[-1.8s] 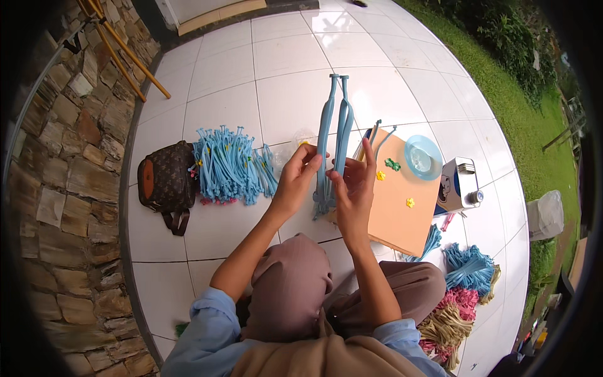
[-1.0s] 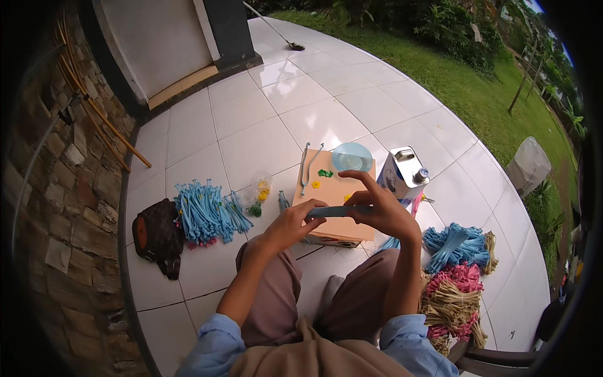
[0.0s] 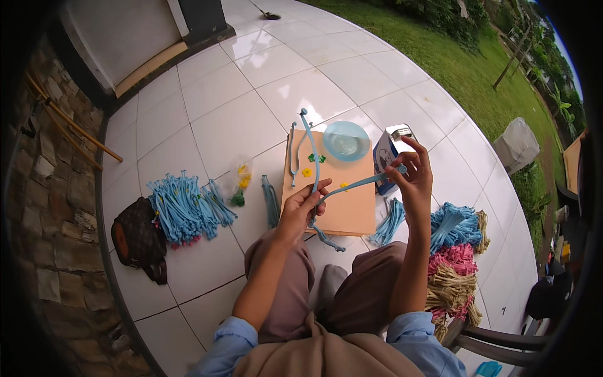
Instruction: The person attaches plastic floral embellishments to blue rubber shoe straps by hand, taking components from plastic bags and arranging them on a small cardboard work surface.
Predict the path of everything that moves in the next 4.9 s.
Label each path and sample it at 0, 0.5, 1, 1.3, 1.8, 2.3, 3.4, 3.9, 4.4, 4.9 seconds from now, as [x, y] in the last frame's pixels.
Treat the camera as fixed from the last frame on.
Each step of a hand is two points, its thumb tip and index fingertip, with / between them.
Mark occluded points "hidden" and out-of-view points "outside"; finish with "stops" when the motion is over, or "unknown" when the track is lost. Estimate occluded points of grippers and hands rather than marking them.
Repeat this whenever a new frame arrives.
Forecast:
pair of blue rubber straps: [318, 196] [315, 189] [333, 201] [312, 187] [299, 186] [294, 186] [294, 190] [301, 191] [309, 194] [312, 192]
green plastic flower: [320, 159] [320, 159] [320, 159] [320, 159] [320, 159] [320, 159] [317, 190] [322, 181] [312, 182] [313, 182]
left hand: [318, 189]/[328, 186] [310, 188]/[320, 205] [324, 202]/[320, 220] [307, 186]/[309, 205] [293, 181]/[297, 199] [290, 178]/[296, 195] [314, 187]/[300, 194] [302, 182]/[303, 195] [308, 186]/[315, 196] [310, 189]/[320, 194]
right hand: [386, 171]/[400, 140] [357, 191]/[359, 163] [373, 164]/[408, 131] [387, 153]/[402, 146] [355, 174]/[362, 173] [331, 175]/[332, 173] [323, 198]/[320, 174] [326, 184]/[339, 164] [318, 182]/[333, 166] [317, 182]/[335, 167]

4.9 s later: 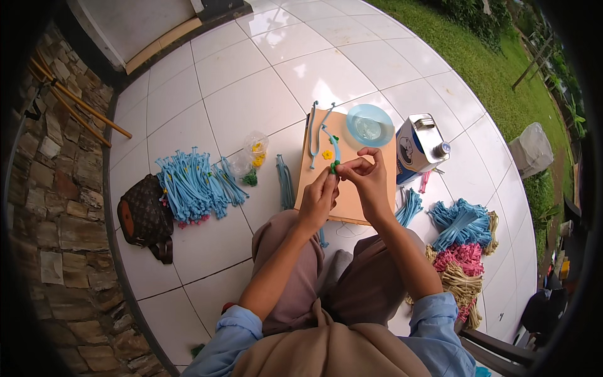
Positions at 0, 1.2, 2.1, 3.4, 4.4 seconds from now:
pair of blue rubber straps: [332, 177] [325, 165] [340, 155] [330, 172] [317, 166]
green plastic flower: [334, 167] [328, 137] [315, 124] hidden hidden
left hand: [331, 173]/[340, 179] [322, 159]/[339, 147] [338, 187]/[362, 180] [336, 173]/[317, 167] [328, 163]/[312, 168]
right hand: [339, 167]/[358, 152] [362, 155]/[357, 141] [348, 183]/[365, 130] [391, 148]/[387, 131] [362, 173]/[364, 157]

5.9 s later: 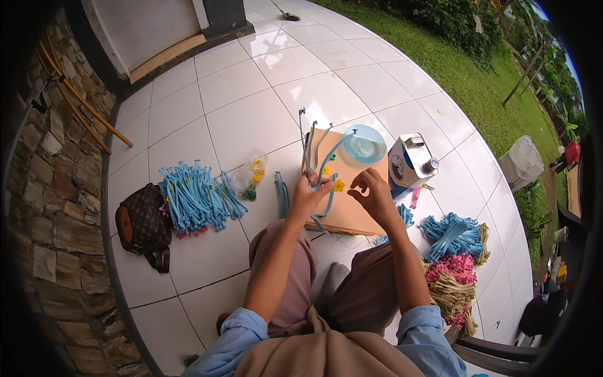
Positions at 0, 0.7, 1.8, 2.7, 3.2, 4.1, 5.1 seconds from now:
pair of blue rubber straps: [316, 179] [316, 180] [331, 179] [333, 178] [339, 180] [318, 130] [232, 195]
yellow plastic flower: [338, 186] [340, 184] [340, 175] [346, 176] [347, 175] [333, 136] hidden
left hand: [332, 183]/[313, 181] [333, 181]/[314, 180] [336, 182]/[330, 179] [340, 185]/[332, 185] [347, 190]/[339, 182] [313, 135]/[307, 90] [233, 202]/[223, 193]
right hand: [354, 190]/[358, 186] [351, 185]/[352, 165] [346, 176]/[362, 168] [341, 175]/[361, 157] [353, 164]/[366, 155] [383, 150]/[387, 146] [237, 211]/[243, 209]

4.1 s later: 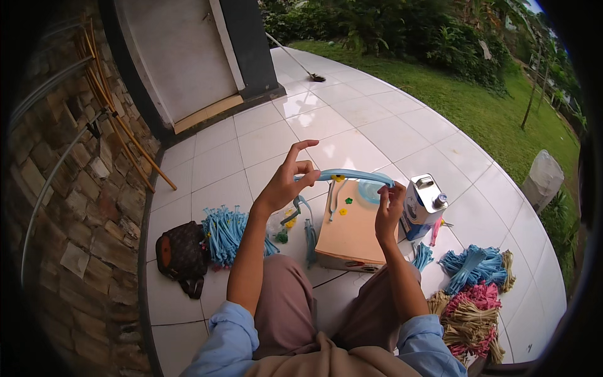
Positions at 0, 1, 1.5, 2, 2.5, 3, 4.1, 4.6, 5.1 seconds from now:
pair of blue rubber straps: [330, 175] [265, 236] stops
bunch of blue rubber straps: [310, 241] [310, 241] [310, 241] [310, 241] [310, 241] [310, 241] [293, 223] [307, 183] [364, 202]
left hand: [320, 175]/[317, 145] [266, 242]/[258, 235] [260, 235]/[259, 232] [333, 185]/[338, 182] [307, 250]/[302, 250] [304, 243]/[304, 244] [293, 218]/[290, 222] [302, 195]/[291, 193] [302, 189]/[298, 190]
right hand: [385, 188]/[388, 185] [269, 251]/[276, 250] [269, 244]/[267, 236] [350, 183]/[345, 178] [307, 266]/[310, 252] [311, 274]/[312, 260] [294, 247]/[302, 234] [308, 187]/[331, 160] [383, 166]/[375, 172]

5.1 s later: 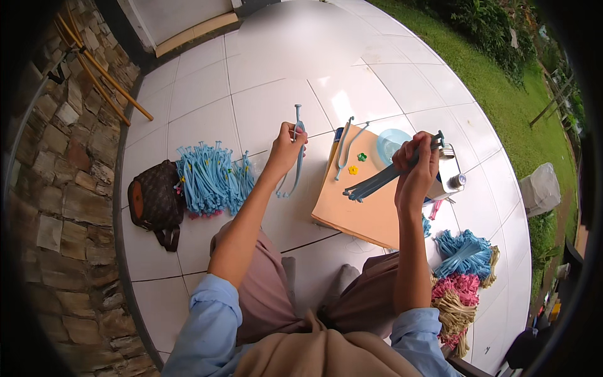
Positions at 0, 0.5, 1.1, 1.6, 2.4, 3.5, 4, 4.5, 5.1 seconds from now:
bunch of blue rubber straps: [391, 172] [332, 179] [352, 149] [349, 161] [336, 161] [291, 153] [342, 162] [342, 164] [321, 161]
single blue rubber strap: [299, 156] [306, 187] stops
left hand: [305, 133]/[299, 133] [308, 149]/[299, 134] [351, 154]/[336, 152] [341, 157]/[362, 140] [332, 164]/[326, 157] [279, 107]/[288, 125] [339, 161]/[335, 174] [342, 162]/[334, 177] [327, 147]/[334, 151]
right hand: [429, 136]/[416, 141] [347, 158]/[334, 158] [360, 143]/[356, 138] [357, 155]/[353, 157] [402, 145]/[402, 134] [351, 178]/[351, 162] [407, 153]/[414, 136] [410, 155]/[421, 137] [373, 178]/[376, 171]

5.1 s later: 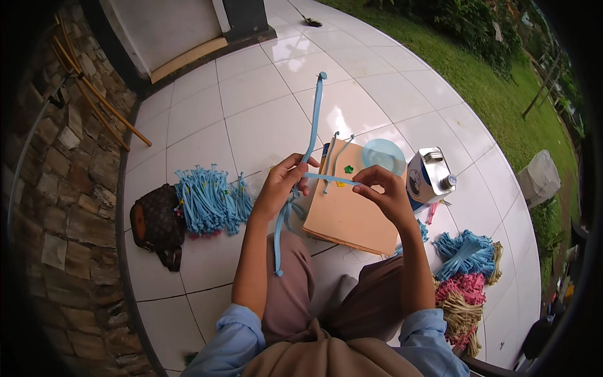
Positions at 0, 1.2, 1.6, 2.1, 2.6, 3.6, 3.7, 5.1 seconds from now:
bunch of blue rubber straps: [303, 176] [338, 191] [340, 195] [336, 201] [336, 181] [333, 188] [330, 188] [317, 184]
left hand: [307, 163]/[315, 166] [343, 187]/[340, 184] [335, 187]/[330, 188] [343, 197]/[369, 182] [330, 181]/[328, 176] [334, 180]/[339, 180] [333, 181]/[335, 181] [319, 175]/[311, 184]
right hand: [355, 188]/[358, 181] [373, 184]/[370, 156] [363, 185]/[360, 178] [378, 142]/[366, 147] [346, 199]/[342, 186] [397, 177]/[391, 146] [397, 176]/[392, 145] [348, 182]/[349, 173]

